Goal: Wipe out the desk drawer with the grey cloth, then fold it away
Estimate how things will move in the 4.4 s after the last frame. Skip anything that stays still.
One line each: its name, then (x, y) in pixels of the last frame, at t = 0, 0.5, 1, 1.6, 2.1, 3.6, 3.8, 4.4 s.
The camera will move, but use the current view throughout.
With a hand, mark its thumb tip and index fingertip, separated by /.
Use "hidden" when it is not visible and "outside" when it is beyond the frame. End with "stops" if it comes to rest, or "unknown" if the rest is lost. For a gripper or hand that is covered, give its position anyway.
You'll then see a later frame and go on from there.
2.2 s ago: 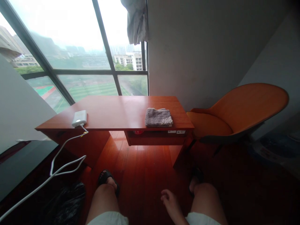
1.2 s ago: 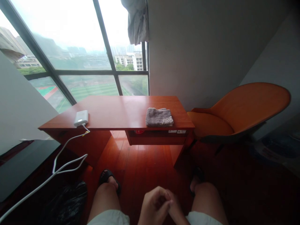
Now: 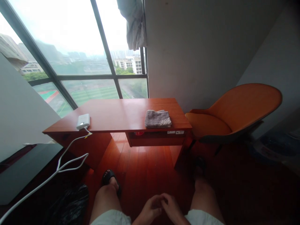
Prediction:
left hand: (163, 212)/(165, 200) (161, 213)/(163, 202) (162, 212)/(164, 202) (162, 211)/(163, 204) (163, 211)/(164, 204) (165, 211)/(167, 200) (165, 210)/(166, 199) (163, 205)/(164, 192)
right hand: (163, 201)/(158, 199) (162, 202)/(157, 203) (162, 201)/(157, 202) (161, 203)/(157, 204) (162, 202)/(158, 205) (163, 200)/(159, 200) (163, 199)/(159, 198) (163, 195)/(161, 190)

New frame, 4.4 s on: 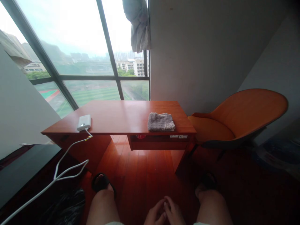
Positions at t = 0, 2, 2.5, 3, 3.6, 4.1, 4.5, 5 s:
right hand: (166, 203)/(163, 198) (162, 207)/(159, 208) (162, 207)/(159, 208) (160, 204)/(160, 210) (161, 206)/(160, 209) (163, 204)/(162, 209) (161, 204)/(161, 211) (160, 204)/(159, 211)

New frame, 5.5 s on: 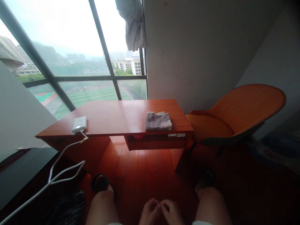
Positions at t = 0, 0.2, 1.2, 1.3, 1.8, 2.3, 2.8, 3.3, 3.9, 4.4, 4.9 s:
left hand: (161, 204)/(160, 209) (162, 205)/(161, 210) (159, 211)/(163, 209) (160, 211)/(163, 209) (160, 211)/(163, 207) (160, 211)/(163, 208) (161, 211)/(164, 207) (162, 210)/(164, 205) (162, 209)/(163, 204) (161, 210)/(162, 204) (160, 211)/(162, 204)

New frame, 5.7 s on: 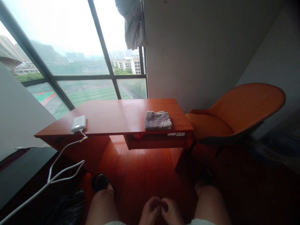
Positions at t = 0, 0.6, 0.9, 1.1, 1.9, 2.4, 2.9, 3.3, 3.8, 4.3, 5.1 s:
left hand: (161, 208)/(162, 205) (160, 210)/(161, 203) (161, 209)/(161, 202) (160, 208)/(160, 201) (159, 208)/(160, 200) (159, 208)/(160, 201) (159, 207)/(160, 203) (156, 150)/(159, 143) (168, 128)/(164, 117) (165, 136)/(165, 118) (166, 136)/(165, 118)
right hand: (164, 207)/(159, 207) (161, 206)/(158, 208) (161, 207)/(158, 208) (161, 206)/(157, 208) (162, 209)/(157, 206) (162, 208)/(158, 206) (163, 207)/(158, 208) (164, 206)/(159, 208) (163, 203)/(160, 209) (167, 162)/(167, 163) (163, 151)/(165, 149)

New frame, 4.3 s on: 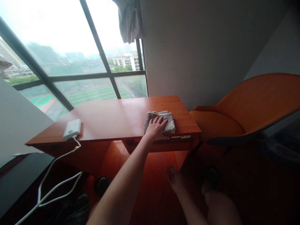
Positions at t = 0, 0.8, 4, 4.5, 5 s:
grey cloth: (160, 122) (160, 124) (160, 123) (163, 169) (170, 177)
wooden desk drawer: (158, 148) (159, 150) (167, 189) stops
left hand: (169, 140)/(168, 120) (169, 140)/(168, 120) (169, 139)/(168, 121) (165, 186)/(172, 171) (177, 201)/(181, 179)
right hand: (172, 168)/(171, 168) (166, 155)/(168, 153) unknown

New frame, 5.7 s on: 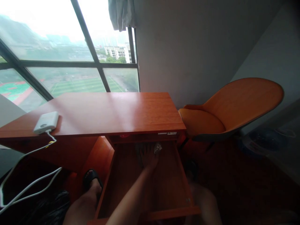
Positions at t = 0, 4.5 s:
grey cloth: (149, 152) (155, 148)
left hand: (157, 153)/(154, 144) (159, 150)/(160, 141)
right hand: (192, 177)/(191, 188) (179, 189)/(177, 187)

